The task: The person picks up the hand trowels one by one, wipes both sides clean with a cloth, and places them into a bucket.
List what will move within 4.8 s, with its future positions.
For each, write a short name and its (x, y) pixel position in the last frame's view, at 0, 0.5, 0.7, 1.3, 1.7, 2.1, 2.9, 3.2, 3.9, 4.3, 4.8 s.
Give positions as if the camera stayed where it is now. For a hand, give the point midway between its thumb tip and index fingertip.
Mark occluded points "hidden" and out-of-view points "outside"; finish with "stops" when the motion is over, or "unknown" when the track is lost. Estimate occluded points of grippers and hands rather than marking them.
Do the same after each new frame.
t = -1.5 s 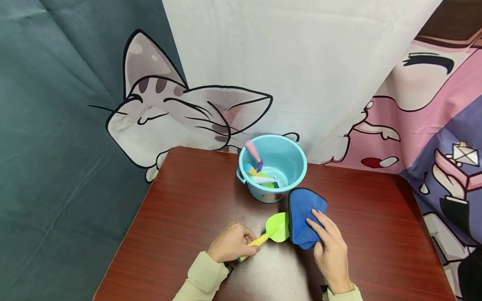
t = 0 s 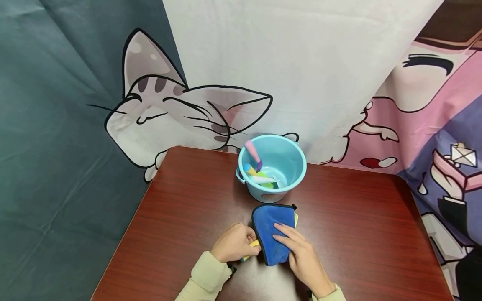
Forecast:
green hand trowel with yellow handle: (257, 242) (263, 239) (264, 238) (265, 235) (263, 229) (261, 221) (266, 226) (265, 230) (256, 235) (261, 234) (265, 232)
blue cloth with black trim: (273, 232) (280, 228) (284, 225) (309, 219) (314, 218) (319, 217) (304, 218) (288, 225) (276, 230) (282, 227) (290, 225)
left hand: (256, 249) (257, 250) (257, 250) (254, 248) (252, 242) (252, 238) (256, 235) stops
right hand: (284, 243) (289, 238) (293, 235) (320, 228) (327, 228) (331, 227) (318, 228) (302, 235) (287, 240) (293, 237) (305, 234)

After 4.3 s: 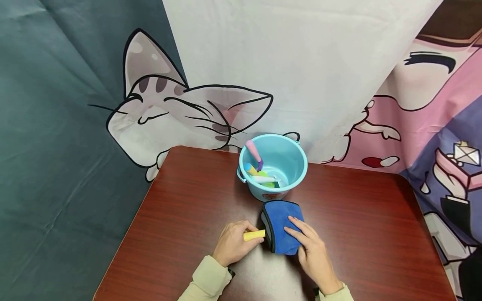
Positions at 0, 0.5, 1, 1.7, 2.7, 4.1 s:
green hand trowel with yellow handle: (262, 233) (266, 231) (264, 227) (266, 231) (267, 232) (248, 169)
blue cloth with black trim: (282, 227) (291, 225) (311, 221) (287, 225) (289, 224) (324, 220)
left hand: (261, 238) (258, 238) (252, 235) (259, 237) (258, 238) (235, 178)
right hand: (294, 236) (306, 233) (325, 229) (303, 237) (305, 235) (339, 226)

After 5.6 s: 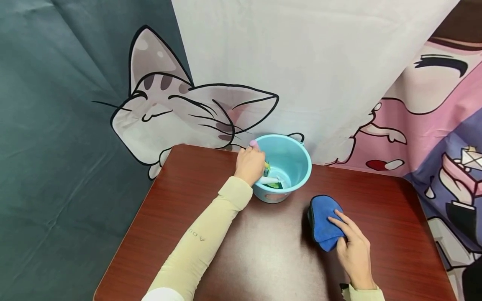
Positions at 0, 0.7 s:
blue cloth with black trim: (326, 222) (339, 217)
left hand: (261, 161) (228, 161)
right hand: (338, 227) (350, 225)

